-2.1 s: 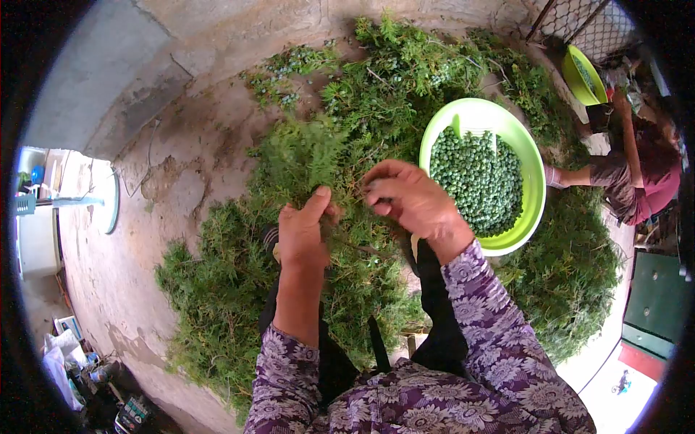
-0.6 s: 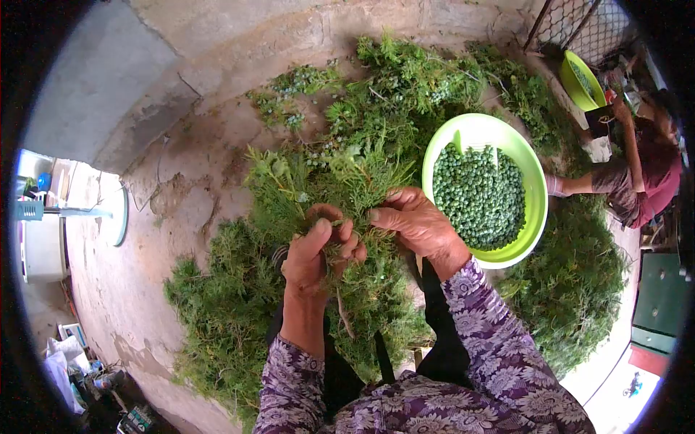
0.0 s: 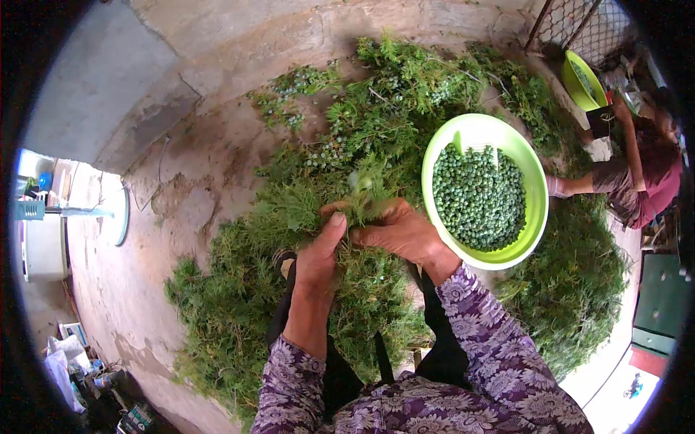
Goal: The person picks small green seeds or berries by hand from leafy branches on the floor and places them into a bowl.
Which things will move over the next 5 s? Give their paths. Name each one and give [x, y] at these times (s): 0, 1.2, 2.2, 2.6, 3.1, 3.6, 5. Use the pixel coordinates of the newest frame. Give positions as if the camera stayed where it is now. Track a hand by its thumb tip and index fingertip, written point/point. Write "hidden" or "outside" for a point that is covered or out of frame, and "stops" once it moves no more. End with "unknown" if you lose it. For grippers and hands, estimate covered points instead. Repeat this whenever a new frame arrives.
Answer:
large leafy cypress branch: [320, 212] [323, 211] [318, 213] [320, 211] [326, 211] [327, 212] [335, 225]
left hand: [346, 219]/[347, 202] [364, 221]/[354, 208] [364, 228]/[357, 213] [363, 233]/[352, 218] [372, 236]/[361, 218] [369, 225]/[361, 213] [371, 248]/[363, 228]
right hand: [357, 236]/[353, 228] [388, 208]/[379, 189] [368, 224]/[366, 214] [401, 181]/[398, 178] [406, 188]/[405, 166] [379, 208]/[377, 202] [389, 194]/[379, 184]

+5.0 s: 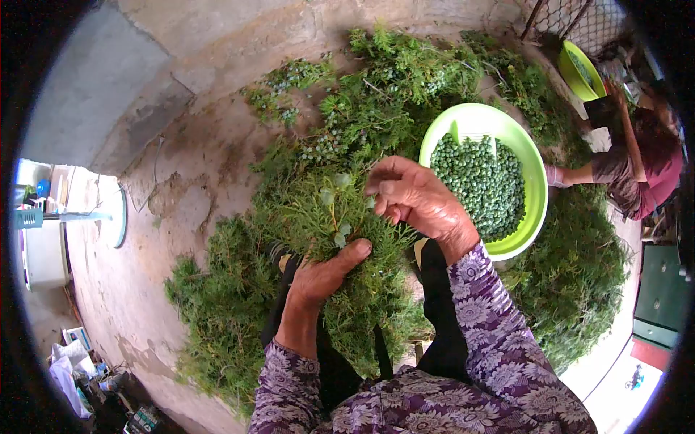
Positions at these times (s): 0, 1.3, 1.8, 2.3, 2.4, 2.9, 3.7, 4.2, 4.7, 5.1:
large leafy cypress branch: [328, 220] [328, 216] [332, 218] [335, 218] [334, 219] [337, 214] [345, 213] [333, 207] [339, 213] [337, 217]
left hand: [366, 243]/[358, 223] [357, 232]/[357, 231] [364, 238]/[362, 228] [369, 236]/[369, 223] [368, 234]/[366, 223] [360, 231]/[352, 237] [371, 239]/[360, 221] [352, 215]/[346, 213] [351, 225]/[347, 225] [348, 231]/[346, 224]
right hand: [383, 187]/[373, 177] [349, 236]/[350, 210] [362, 230]/[374, 212] [361, 220]/[373, 208] [366, 211]/[378, 199] [414, 168]/[406, 166] [363, 211]/[360, 187] [364, 205]/[361, 193] [373, 195]/[366, 191] [422, 166]/[414, 166]

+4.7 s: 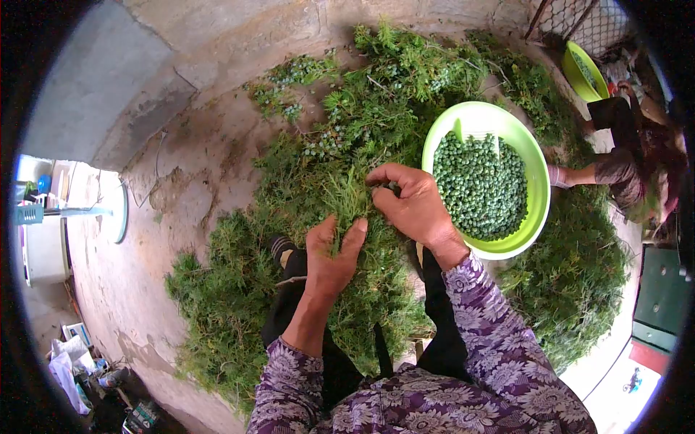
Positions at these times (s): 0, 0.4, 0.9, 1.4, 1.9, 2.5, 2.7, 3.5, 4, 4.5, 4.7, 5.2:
large leafy cypress branch: [343, 208] [341, 212] [352, 220] [350, 213] [340, 205] [352, 223] [349, 224] [277, 206] [291, 200] [301, 209] [232, 279] hidden
left hand: [356, 220]/[351, 220] [352, 226]/[350, 219] [363, 246]/[361, 224] [361, 227]/[353, 219] [354, 223]/[351, 218] [367, 230]/[356, 231] [366, 231]/[356, 233] [262, 204]/[285, 195] [285, 206]/[290, 198] [244, 219]/[222, 210] [225, 225]/[207, 218] [212, 230]/[212, 223]
right hand: [377, 191]/[371, 186] [427, 163]/[419, 162] [395, 183]/[392, 183] [384, 206]/[382, 194] [388, 203]/[380, 189] [364, 227]/[363, 210] [365, 224]/[365, 211] [469, 152]/[474, 146] [324, 240]/[320, 222] [303, 227]/[303, 220] [258, 252]/[259, 245] [377, 270]/[377, 265]

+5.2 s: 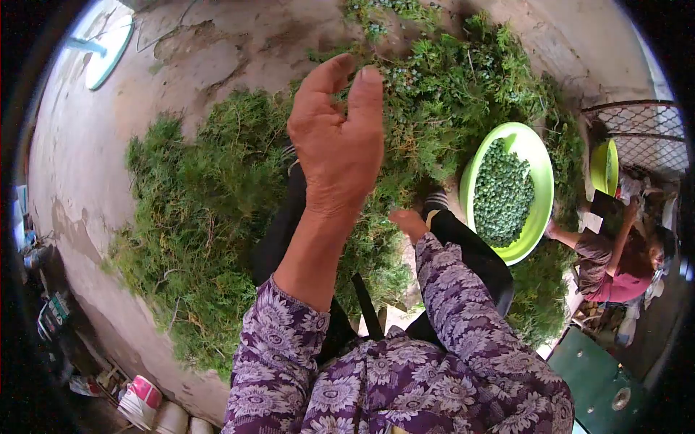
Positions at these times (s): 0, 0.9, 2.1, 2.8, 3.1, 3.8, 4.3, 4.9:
cypress sprig with berries: hidden [453, 153] [501, 155] [504, 153] [502, 153] [504, 169] [495, 175] [506, 175]
left hand: [373, 77]/[350, 69] [413, 88]/[406, 88] [494, 162]/[493, 142] [498, 162]/[493, 151] [498, 163]/[493, 153] [494, 168]/[491, 156] [490, 173]/[490, 162] [503, 172]/[500, 167]
right hand: [391, 219]/[391, 214] [480, 151]/[471, 155] [518, 177]/[528, 152] [521, 173]/[529, 158] [518, 171]/[523, 158] [542, 173]/[525, 143] [528, 185]/[520, 160] [524, 153]/[521, 147]

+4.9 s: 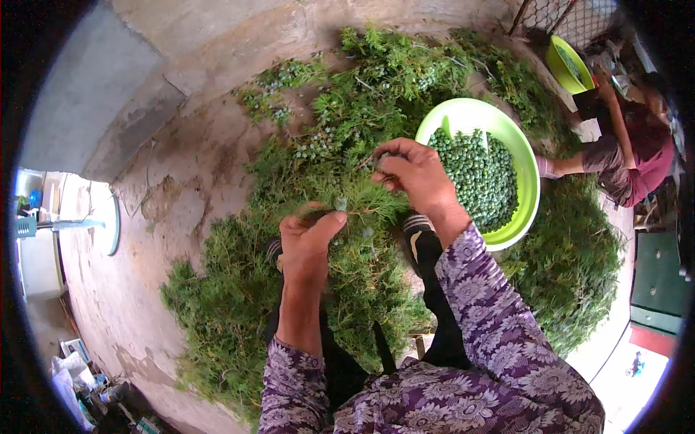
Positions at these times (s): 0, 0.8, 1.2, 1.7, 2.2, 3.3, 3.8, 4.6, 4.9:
cypress sprig with berries: [347, 210] [345, 211] [328, 192] [322, 189] [331, 189] [322, 185] [320, 177] hidden hidden
left hand: [339, 212]/[339, 209] [349, 210]/[351, 205] [320, 200]/[318, 198] [306, 196]/[303, 192] [317, 200]/[315, 196] [304, 196]/[302, 194] [299, 195]/[298, 192] [157, 259]/[181, 234] [158, 253]/[182, 225]
right hand: [384, 163]/[381, 159] [350, 199]/[347, 200] [380, 161]/[371, 156] [335, 209]/[338, 201] [348, 192]/[355, 181] [343, 200]/[351, 194] [352, 187]/[358, 190] [499, 147]/[484, 143] [484, 144]/[472, 142]

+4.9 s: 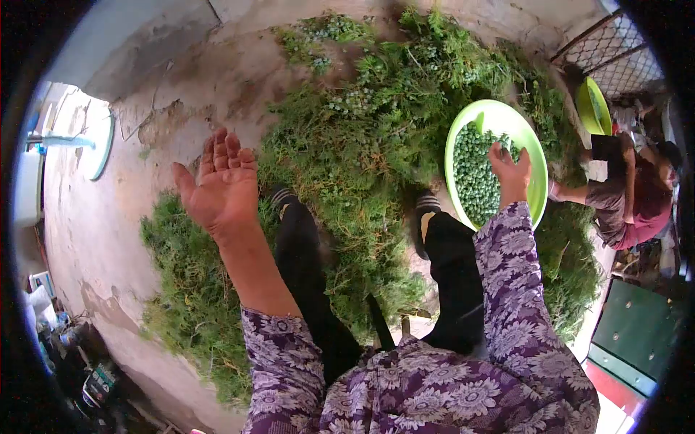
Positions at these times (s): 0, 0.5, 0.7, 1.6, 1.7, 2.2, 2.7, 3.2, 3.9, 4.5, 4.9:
small cypress sprig: hidden hidden hidden hidden hidden [374, 142] [447, 299] [469, 396] [486, 414] [460, 397] [454, 370]
left hand: [172, 165]/[210, 138] [174, 164]/[211, 137] [174, 164]/[211, 139] [189, 158]/[228, 131] [188, 159]/[227, 131] [227, 140]/[266, 124] [458, 315]/[460, 286] [467, 393]/[471, 385] [486, 405]/[479, 406] [454, 418]/[447, 407] [439, 396]/[430, 384]
right hand: [523, 148]/[512, 143] [393, 151]/[393, 157] [372, 155]/[373, 159] [350, 155]/[351, 137] [351, 161]/[352, 144] [378, 165]/[380, 170] [478, 293]/[453, 300] [516, 378]/[491, 369] [493, 407]/[500, 401] [516, 335]/[514, 325] [482, 348]/[480, 344]

